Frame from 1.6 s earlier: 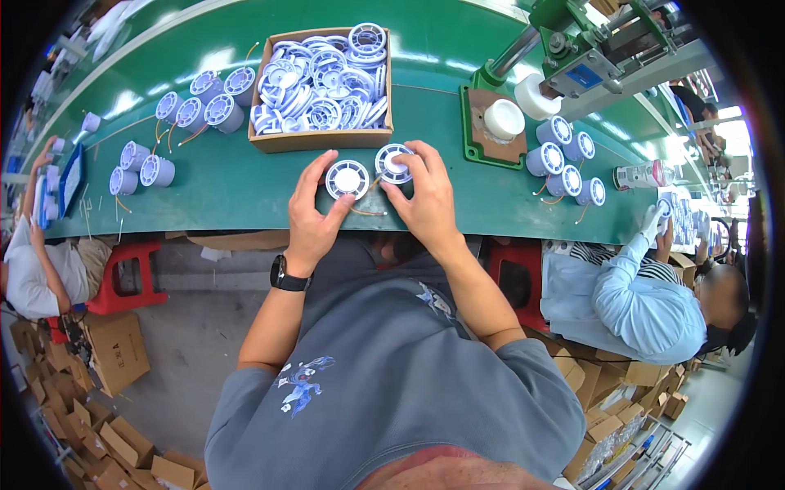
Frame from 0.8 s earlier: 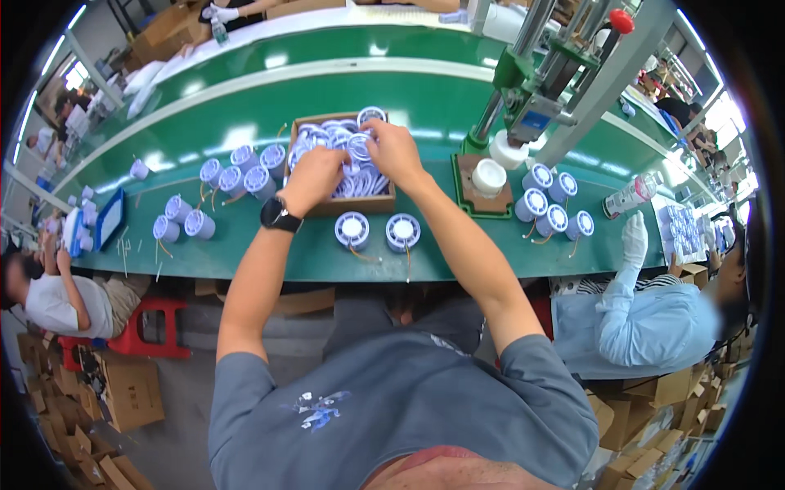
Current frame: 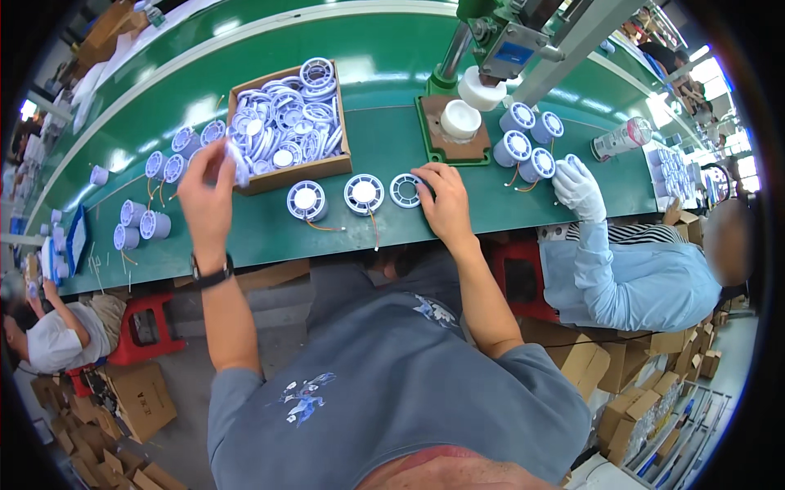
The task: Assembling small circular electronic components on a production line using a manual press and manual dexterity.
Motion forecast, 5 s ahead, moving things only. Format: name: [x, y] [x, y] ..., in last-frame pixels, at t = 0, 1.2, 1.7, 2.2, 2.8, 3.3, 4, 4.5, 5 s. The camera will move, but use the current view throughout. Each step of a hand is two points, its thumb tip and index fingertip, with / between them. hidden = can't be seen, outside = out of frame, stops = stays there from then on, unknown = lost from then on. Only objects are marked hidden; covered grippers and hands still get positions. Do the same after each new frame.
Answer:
lavender cylindrical housing with wire: [364, 195] [364, 195] [364, 195] [364, 195] [364, 195] [364, 195] [461, 108] [461, 111] [461, 119]
lavender cylindrical housing with wire: [308, 202] [308, 202] [308, 202] [308, 203] [282, 211] stops
lavender spoked ring cover: [407, 190] [407, 192] [407, 190] [407, 190] [364, 192] [366, 192] [457, 97] [462, 102] [460, 104]
lavender spoked ring cover: [235, 163] [268, 225] [308, 200] [307, 201] [279, 209] stops
left hand: [232, 162]/[227, 142] [286, 239]/[261, 207] [319, 219]/[298, 176] [319, 223]/[296, 179] [299, 221]/[253, 186] [374, 213]/[343, 172] [471, 117]/[456, 85] [469, 126]/[462, 84] [472, 135]/[457, 80]
right hand: [423, 184]/[415, 171] [410, 213]/[407, 177] [408, 210]/[408, 176] [411, 210]/[410, 177] [369, 216]/[363, 166] [402, 208]/[420, 156] [469, 183]/[474, 160] unknown

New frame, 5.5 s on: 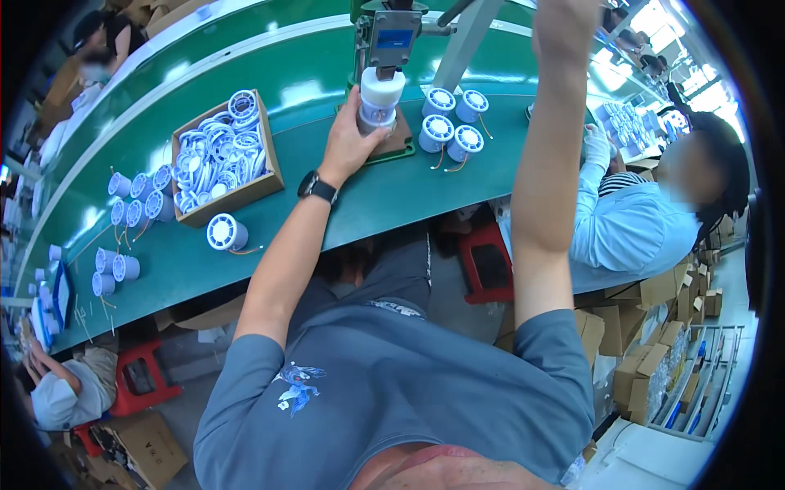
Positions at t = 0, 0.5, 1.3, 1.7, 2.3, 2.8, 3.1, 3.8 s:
lavender cylindrical housing with wire: [377, 114] [385, 100] [386, 106] [379, 105] [387, 108] [386, 116] [385, 108] [386, 106]
press lever with red knob: hidden hidden hidden hidden hidden [489, 174] outside hidden
left hand: [386, 130]/[360, 90] [216, 255]/[192, 237] [230, 243]/[196, 222] [370, 150]/[337, 110] [407, 125]/[390, 96] [403, 122]/[387, 96] [405, 120]/[388, 95] [401, 120]/[384, 89]
right hand: outside [380, 107]/[416, 65] [373, 116]/[415, 70] [423, 77]/[469, 41] unknown

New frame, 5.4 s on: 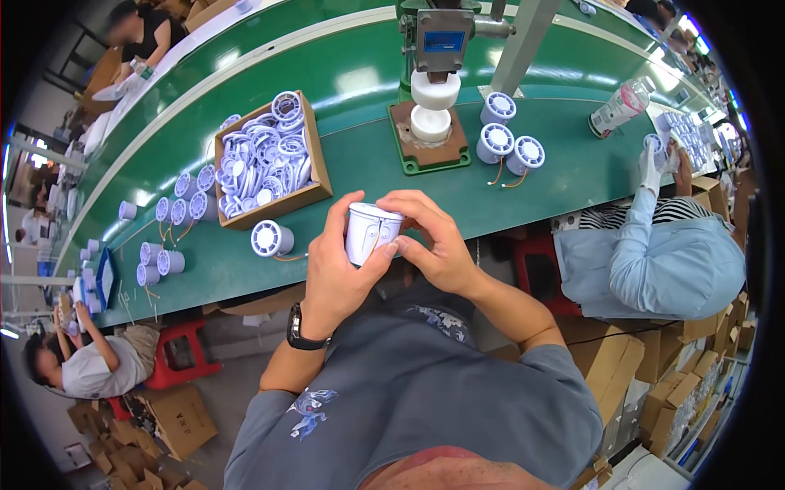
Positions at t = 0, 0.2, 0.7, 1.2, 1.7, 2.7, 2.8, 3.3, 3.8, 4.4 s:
lavender cylindrical housing with wire: [370, 233] [367, 244] [368, 242] [363, 250] [355, 256] [354, 277] [354, 277] [352, 280] stops
lavender spoked ring cover: [374, 211] [371, 223] [370, 231] [363, 248] [357, 235] [356, 257] [356, 257] [359, 256] [359, 260] [360, 263]
small white disc cap: hidden [371, 220] [370, 232] [366, 250] [364, 252] [360, 255] [360, 255] hidden hidden hidden
left hand: [391, 245]/[360, 195] [391, 259]/[351, 203] [387, 270]/[347, 207] [384, 276]/[342, 212] [384, 270]/[345, 220] [393, 305]/[339, 235] [392, 305]/[339, 236] [389, 304]/[342, 230] stops
right hand: [396, 241]/[381, 206] [390, 255]/[375, 217] [387, 264]/[377, 225] [380, 270]/[376, 232] [379, 265]/[364, 228] [379, 296]/[362, 250] [379, 297]/[362, 252] [375, 284]/[354, 247] [377, 280]/[351, 250] [382, 286]/[350, 255]

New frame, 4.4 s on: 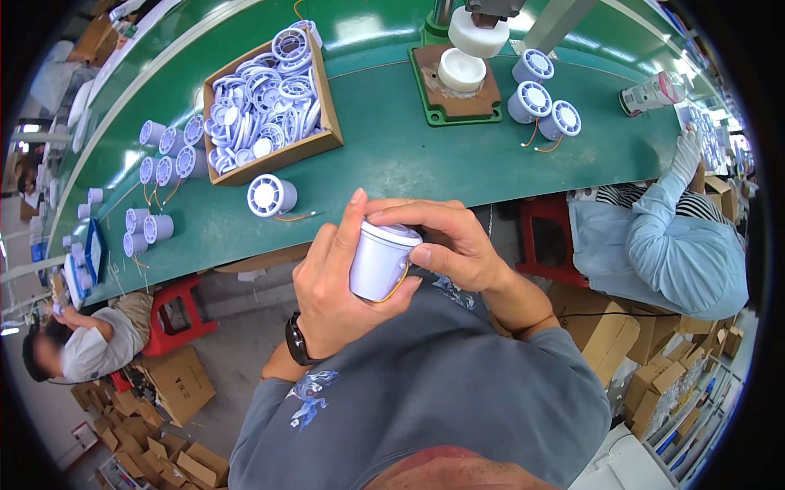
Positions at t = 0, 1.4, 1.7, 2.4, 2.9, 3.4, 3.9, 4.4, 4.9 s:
lavender cylindrical housing with wire: [381, 260] [382, 231] [378, 211] [372, 195] [373, 195] [357, 163] [344, 166] [309, 186] [309, 186]
lavender spoked ring cover: [391, 233] [382, 229] [378, 210] [371, 181] [378, 180] [357, 160] [343, 165] [307, 185] [307, 185]
lavender open-top housing with wire: [308, 32] [308, 32] [308, 32] [308, 32] [308, 32] [308, 32] [337, 88] [357, 131] [359, 130]
small white disc cap: hidden [383, 229] [379, 210] [371, 179] [363, 168] [355, 158] [342, 164] [307, 184] [307, 184]
left hand: [408, 273]/[361, 188] [394, 248]/[360, 189] [390, 235]/[365, 187] [387, 207]/[354, 163] [388, 207]/[353, 157] [372, 178]/[341, 133] [362, 184]/[325, 146] [295, 209]/[239, 194] [273, 203]/[239, 181]
right hand: [410, 257]/[373, 220] [380, 267]/[379, 192] [374, 248]/[381, 169] [380, 200]/[371, 159] [385, 198]/[370, 172] [375, 147]/[350, 118] [391, 13]/[394, 5] [385, 143]/[371, 111] [380, 159]/[369, 124]

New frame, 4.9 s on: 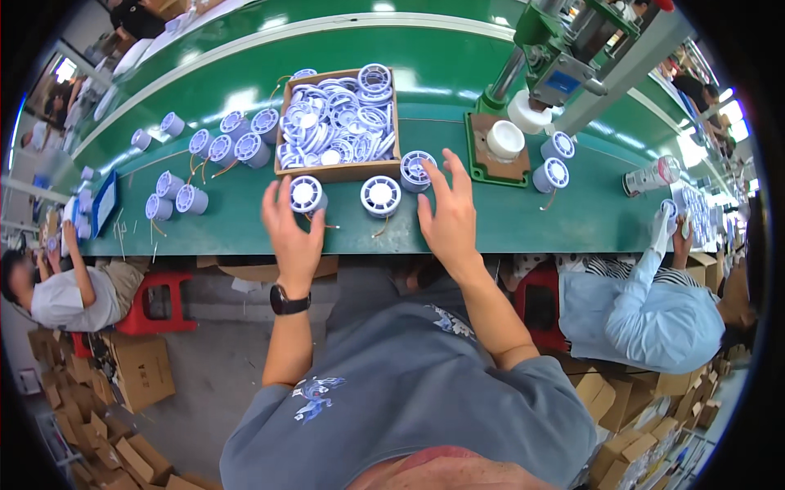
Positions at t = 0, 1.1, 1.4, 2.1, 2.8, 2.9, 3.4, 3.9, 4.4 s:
lavender cylindrical housing with wire: [380, 197] [416, 236] [416, 236] [442, 210] [451, 193] [456, 190] [450, 193] stops
lavender spoked ring cover: [380, 195] [405, 231] [406, 232] [378, 210] [382, 206] [386, 208] [397, 216] [369, 242] [353, 238]
small white disc cap: [380, 194] [380, 194] [380, 194] [380, 194] [380, 194] [380, 194] [386, 200] [392, 207] [398, 213]
left hand: [320, 213]/[298, 182] [394, 245]/[394, 211] [389, 248]/[398, 210] [366, 212]/[371, 181] [369, 206]/[371, 178] [372, 205]/[376, 177] [389, 220]/[391, 190] [338, 217]/[379, 198] [324, 214]/[375, 201]
right hand: [427, 200]/[428, 167] [409, 253]/[403, 204] [413, 252]/[401, 205] [430, 230]/[435, 189] [438, 210]/[459, 170] [441, 206]/[461, 170] [417, 290]/[409, 277] [404, 279]/[403, 271] [403, 226]/[401, 209]

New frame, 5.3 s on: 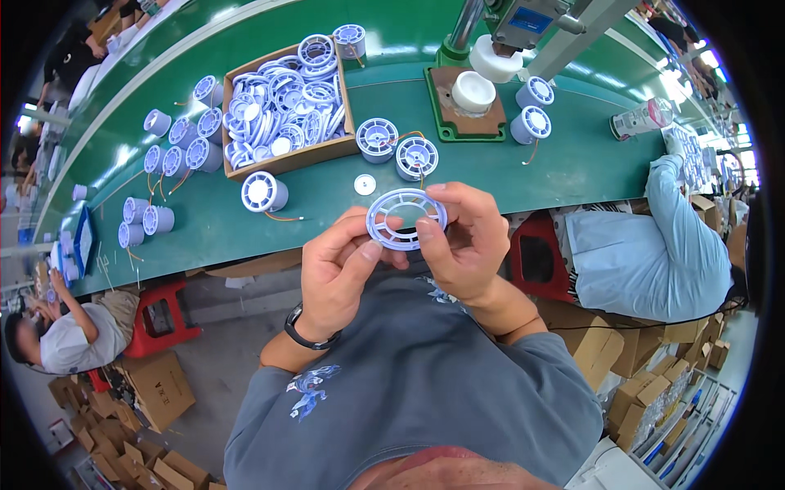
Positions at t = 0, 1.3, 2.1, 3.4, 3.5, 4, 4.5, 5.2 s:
lavender spoked ring cover: [406, 219] [383, 217] [407, 226] [382, 225] [388, 228] [406, 213] [405, 211] [427, 201]
left hand: [375, 244]/[396, 222] [358, 221]/[388, 203] [378, 249]/[403, 210] [366, 220]/[385, 216] [366, 219]/[387, 217] [379, 211]/[383, 198] [377, 211]/[371, 206] [401, 202]/[398, 194]
right hand: [416, 219]/[426, 183] [386, 213]/[389, 192] [411, 231]/[417, 197] [366, 221]/[374, 210] [369, 225]/[377, 212] [395, 203]/[391, 204] [396, 194]/[391, 207] [415, 185]/[408, 197]

